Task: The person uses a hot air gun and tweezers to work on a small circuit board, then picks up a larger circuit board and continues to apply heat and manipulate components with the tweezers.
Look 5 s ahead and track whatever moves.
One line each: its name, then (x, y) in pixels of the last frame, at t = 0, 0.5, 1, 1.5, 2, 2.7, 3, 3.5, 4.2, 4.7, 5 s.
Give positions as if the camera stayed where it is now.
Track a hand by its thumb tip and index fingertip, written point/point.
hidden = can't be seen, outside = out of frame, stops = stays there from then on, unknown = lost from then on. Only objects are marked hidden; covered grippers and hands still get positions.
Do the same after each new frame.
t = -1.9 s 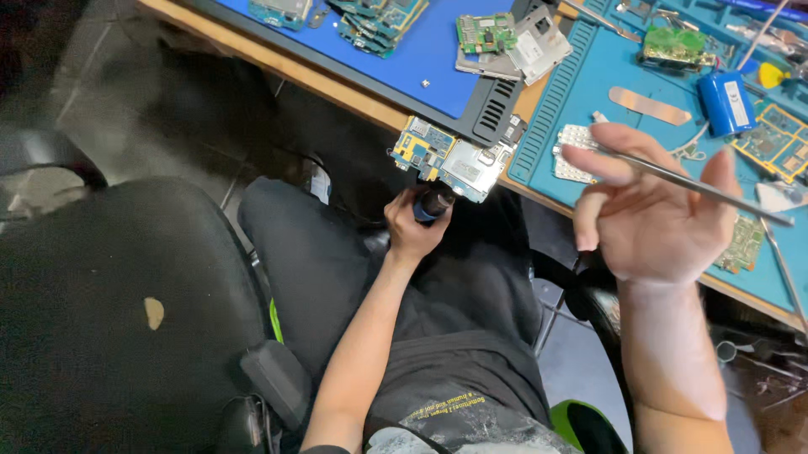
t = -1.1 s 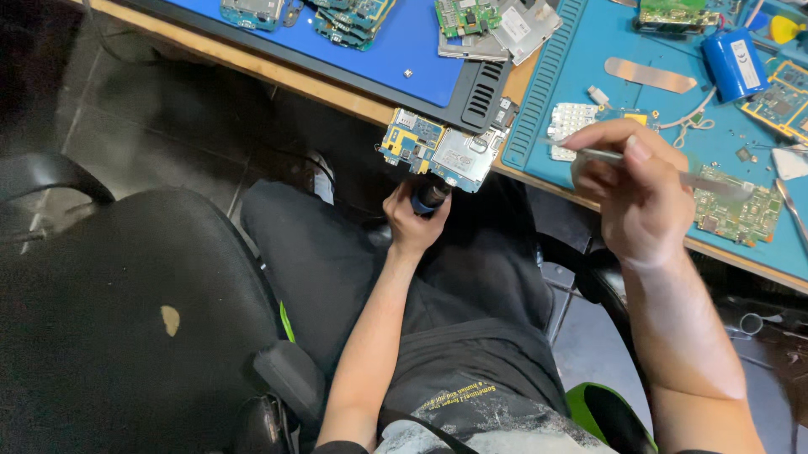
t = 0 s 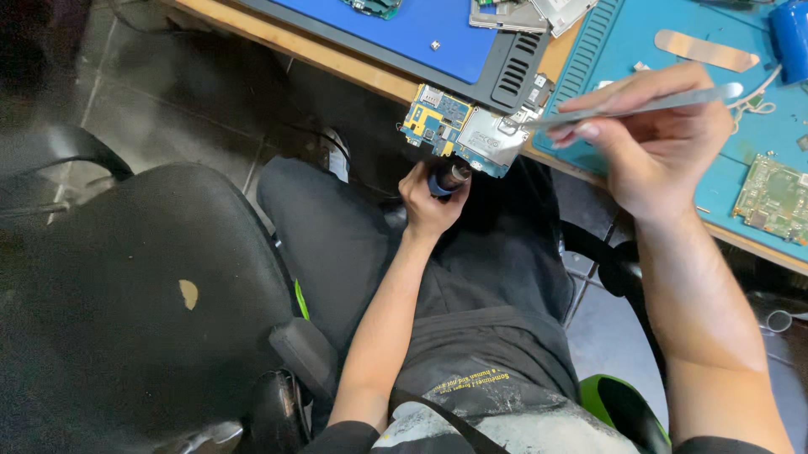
long metal tweezers: (625, 108) (599, 190) (595, 202) (572, 211) (566, 214) (564, 211) (567, 212) (569, 211) (579, 205) (513, 237) (428, 327)
right hand: (580, 118)/(596, 104) (566, 203)/(611, 192) (576, 211)/(606, 205) (567, 221)/(614, 231) (556, 217)/(600, 235) (556, 215)/(601, 236) (556, 216)/(602, 238) (559, 215)/(604, 235) (575, 212)/(617, 230) (523, 272)/(494, 235) (422, 352)/(426, 347)

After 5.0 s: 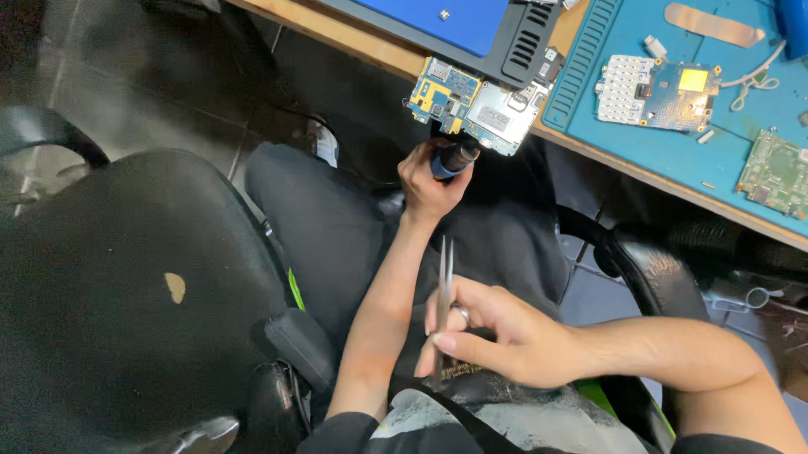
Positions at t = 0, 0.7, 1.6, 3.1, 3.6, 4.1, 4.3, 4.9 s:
long metal tweezers: (442, 313) (467, 260) (454, 269) (466, 234) (466, 233) (466, 234) (467, 232) (467, 219)
right hand: (438, 339)/(440, 334) (459, 261)/(461, 283) (437, 276)/(446, 303) (458, 233)/(446, 261) (457, 232)/(446, 263) (457, 233)/(446, 263) (458, 230)/(445, 261) (462, 209)/(451, 243)

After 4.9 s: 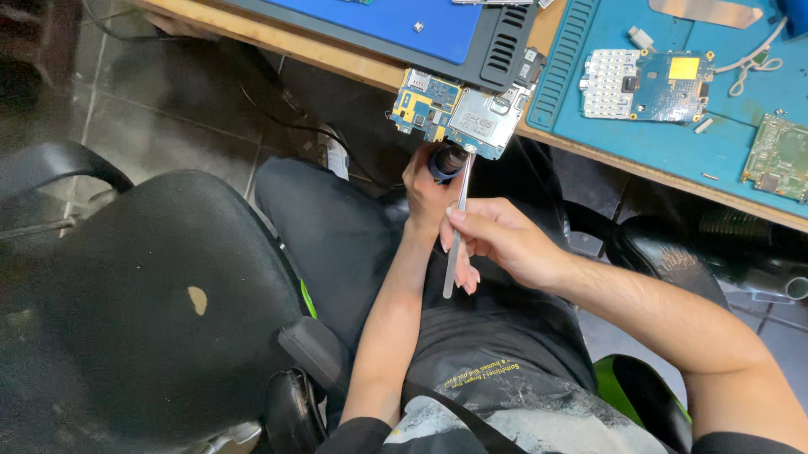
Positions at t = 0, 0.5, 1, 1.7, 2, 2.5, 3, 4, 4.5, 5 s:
long metal tweezers: (458, 224) (457, 224) (456, 222) (455, 222) (454, 222) (455, 222) (456, 223) (440, 285) stops
right hand: (452, 215)/(444, 249) (452, 214)/(443, 247) (450, 213)/(441, 245) (448, 215)/(440, 248) (448, 213)/(438, 246) (450, 214)/(439, 244) (449, 215)/(438, 245) (431, 293)/(442, 319) stops

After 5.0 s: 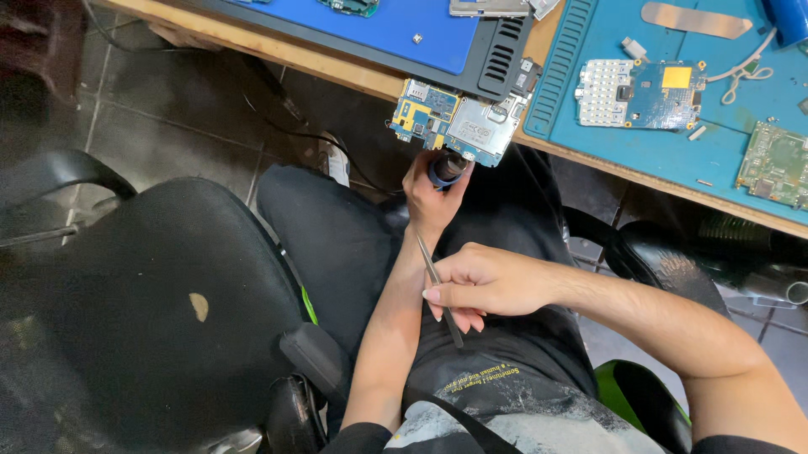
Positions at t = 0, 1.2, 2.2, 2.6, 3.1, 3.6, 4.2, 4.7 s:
long metal tweezers: (437, 289) (437, 287) (435, 291) (436, 290) (437, 286) (437, 284) (438, 272) (448, 230)
right hand: (428, 296)/(439, 319) (428, 293)/(439, 319) (425, 295)/(437, 320) (426, 294)/(438, 318) (426, 291)/(438, 316) (427, 290)/(440, 316) (426, 271)/(434, 298) (441, 228)/(426, 254)

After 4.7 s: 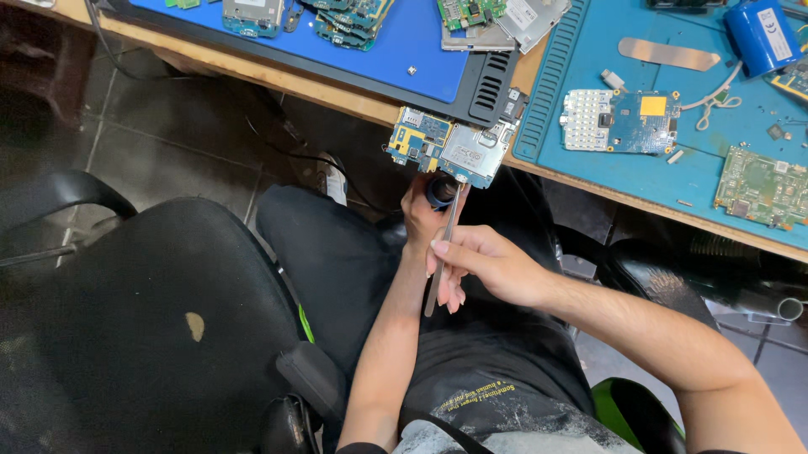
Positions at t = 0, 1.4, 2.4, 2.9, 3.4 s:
long metal tweezers: (444, 248) (445, 246) (431, 287) stops
right hand: (437, 246)/(423, 272) (439, 239)/(427, 266) (418, 291)/(425, 315) stops

